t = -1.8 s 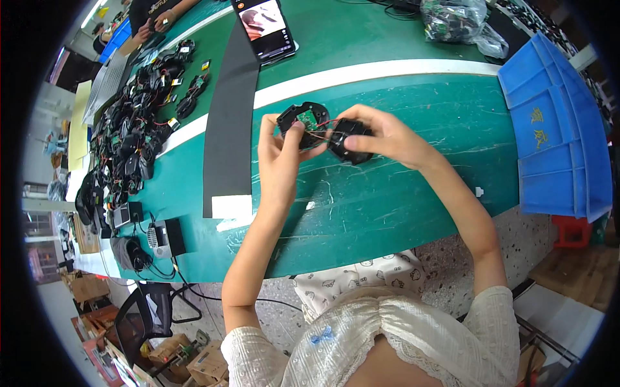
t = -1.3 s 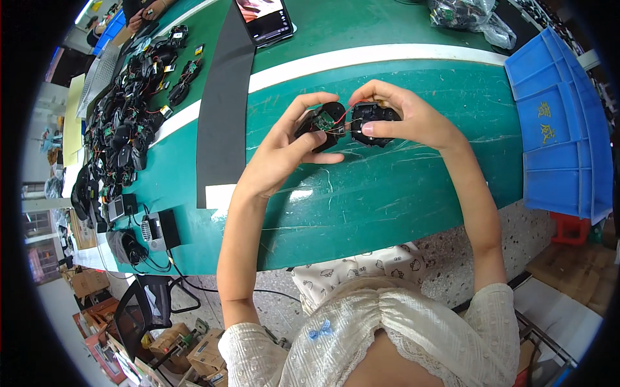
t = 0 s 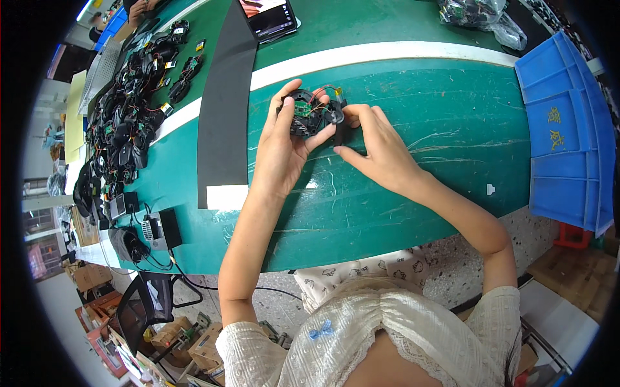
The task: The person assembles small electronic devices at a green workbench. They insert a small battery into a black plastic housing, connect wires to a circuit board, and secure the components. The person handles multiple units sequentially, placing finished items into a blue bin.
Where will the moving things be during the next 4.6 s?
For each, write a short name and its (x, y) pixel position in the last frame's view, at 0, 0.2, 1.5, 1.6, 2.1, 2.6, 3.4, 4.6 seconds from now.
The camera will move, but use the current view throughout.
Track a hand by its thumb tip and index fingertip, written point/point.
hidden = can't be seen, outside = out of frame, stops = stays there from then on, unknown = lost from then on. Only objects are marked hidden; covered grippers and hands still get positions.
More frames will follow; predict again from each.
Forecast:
black plastic housing with circuit board: (314, 115) (312, 114) (291, 94) (278, 87) (282, 106) stops
small silver battery with yellow tape: (340, 96) (331, 93) (316, 82) (312, 82) (296, 82) (281, 82) stops
left hand: (286, 96)/(301, 81) (282, 96)/(292, 81) (285, 87)/(308, 88) (283, 85)/(295, 82) (295, 108)/(292, 96) stops
right hand: (339, 148)/(347, 116) (347, 133)/(347, 113) (304, 6)/outside (280, 8)/outside (300, 11)/outside outside/(286, 1) (280, 11)/(276, 4) (266, 14)/(282, 8)

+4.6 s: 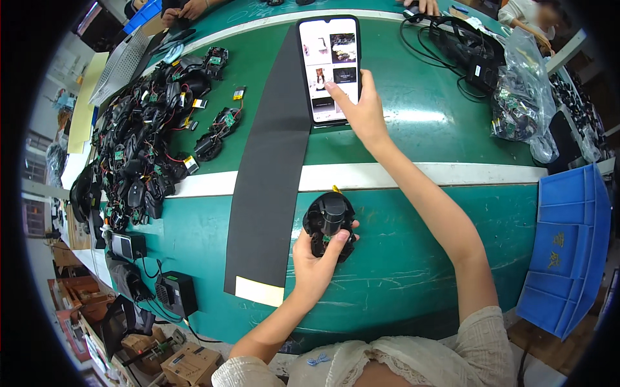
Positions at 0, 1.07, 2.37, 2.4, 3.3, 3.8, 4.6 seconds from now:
black plastic housing with circuit board: (329, 223) (340, 225) (334, 228) (334, 228) (334, 219) (351, 235) (349, 235)
small silver battery with yellow tape: (336, 190) (364, 220) (411, 239) (412, 240) (408, 252) (404, 236) (393, 249)
left hand: (344, 231)/(339, 212) (331, 222)/(354, 212) (326, 233)/(343, 215) (328, 234)/(343, 216) (335, 226)/(344, 205) (342, 228)/(360, 206) (344, 240)/(348, 205)
right hand: (327, 88)/(342, 82) (375, 238)/(380, 208) (407, 255)/(418, 232) (408, 255)/(420, 234) (409, 263)/(413, 245) (416, 246)/(397, 232) (392, 260)/(396, 249)

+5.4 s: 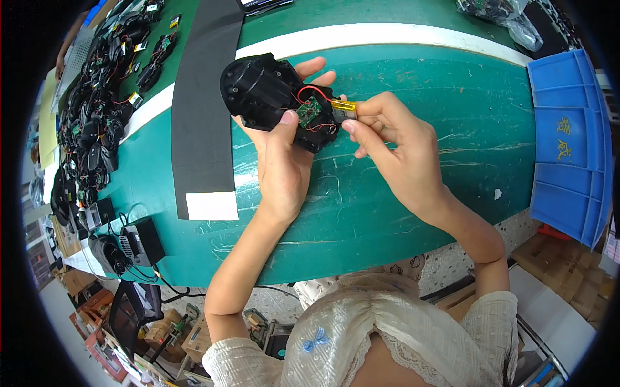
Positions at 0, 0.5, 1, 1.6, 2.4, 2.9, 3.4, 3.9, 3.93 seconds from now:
black plastic housing with circuit board: (281, 101) (287, 102) (296, 103) (310, 101) (299, 103) (302, 105) (309, 103) (317, 96) (317, 96)
small silver battery with yellow tape: (344, 109) (344, 109) (342, 111) (345, 116) (332, 110) (347, 106) (342, 108) (352, 97) (352, 96)
left hand: (286, 106)/(279, 59) (310, 111)/(289, 63) (316, 124)/(297, 69) (317, 122)/(306, 72) (252, 85)/(294, 59) (267, 83)/(258, 60) (307, 101)/(308, 87) (332, 118)/(324, 110) (328, 115)/(319, 102)
right hand: (349, 125)/(359, 117) (348, 125)/(357, 117) (346, 128)/(358, 128) (345, 127)/(358, 126) (325, 126)/(337, 108) (339, 115)/(350, 99) (338, 116)/(346, 102) (348, 107)/(359, 98) (349, 106)/(360, 96)

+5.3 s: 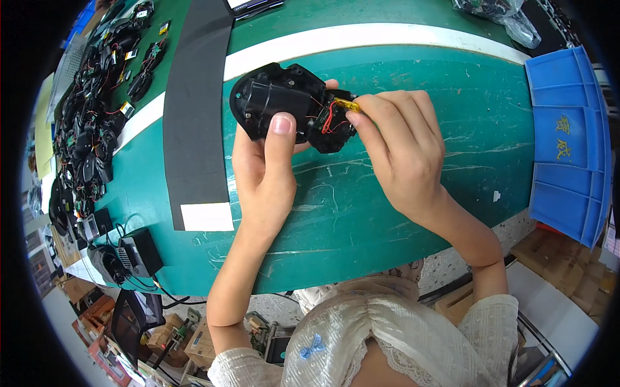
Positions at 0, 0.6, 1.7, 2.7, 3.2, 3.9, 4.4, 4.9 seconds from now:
black plastic housing with circuit board: (293, 106) (297, 109) (299, 103) (310, 108) (309, 110) (308, 109) (313, 110) (312, 112)
left hand: (284, 109)/(290, 80) (278, 111)/(301, 85) (275, 94)/(291, 82) (288, 104)/(303, 95) (287, 107)/(302, 95) (285, 107)/(300, 95) (289, 107)/(307, 99) (285, 108)/(308, 102)
right hand: (356, 116)/(363, 105) (352, 125)/(356, 108) (331, 118)/(352, 77) (335, 119)/(334, 87) (342, 115)/(337, 78) (341, 113)/(335, 78) (344, 113)/(340, 84) (344, 113)/(335, 91)

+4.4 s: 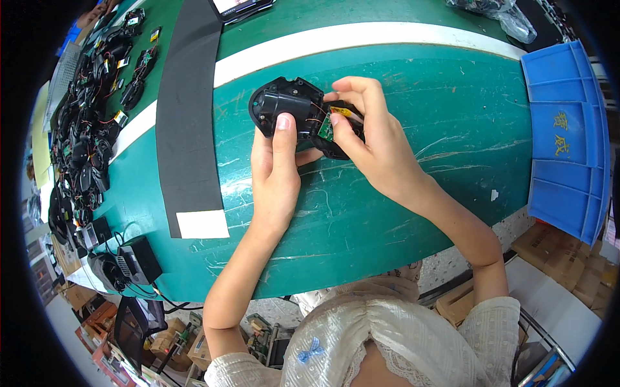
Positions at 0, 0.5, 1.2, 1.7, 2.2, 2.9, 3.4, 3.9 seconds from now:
black plastic housing with circuit board: (304, 115) (303, 117) (301, 117) (291, 112) (293, 112) (311, 98) (323, 100) (318, 102)
small silver battery with yellow tape: (344, 113) (344, 112) (342, 113) (326, 104) (330, 107) (342, 90) (343, 97) (337, 103)
left hand: (279, 113)/(297, 103) (274, 114)/(299, 107) (280, 116)/(298, 105) (256, 101)/(286, 84) (271, 104)/(296, 87) (306, 122)/(312, 90) (307, 120)/(323, 94) (300, 124)/(317, 94)
right hand: (335, 117)/(331, 87) (336, 117)/(325, 94) (335, 121)/(326, 88) (342, 118)/(350, 91) (341, 111)/(339, 101) (350, 97)/(354, 87) (353, 106)/(350, 93) (348, 110)/(345, 91)

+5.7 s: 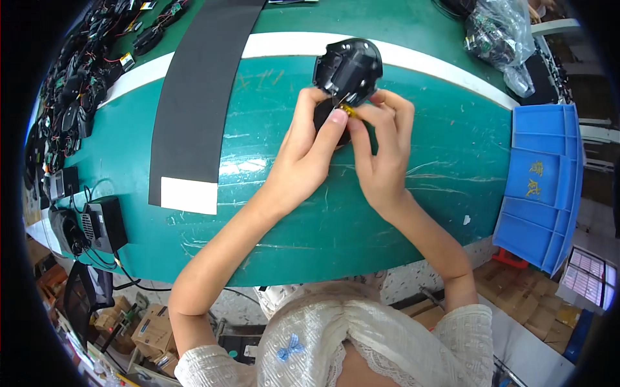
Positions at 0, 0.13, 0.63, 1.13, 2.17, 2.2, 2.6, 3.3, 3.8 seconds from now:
black plastic housing with circuit board: (343, 87) (343, 88) (343, 111) (350, 139) (345, 139) (346, 139) (340, 137) (342, 137) (337, 130)
small silver battery with yellow tape: (350, 111) (351, 117) (373, 100) (368, 109) (358, 113) (358, 113) (350, 112) (350, 111) (353, 117)
left hand: (336, 113)/(336, 100) (329, 108)/(339, 95) (261, 74)/(307, 85) (348, 120)/(359, 102) (338, 120)/(339, 108) (338, 120)/(338, 107) (334, 117)/(334, 106) (341, 120)/(339, 113) (340, 122)/(339, 120)
right hand: (354, 119)/(354, 103) (348, 121)/(351, 107) (369, 110)/(376, 99) (363, 117)/(372, 105) (364, 117)/(366, 109) (363, 117)/(366, 109) (358, 117)/(357, 105) (357, 123)/(356, 103) (367, 128)/(357, 108)

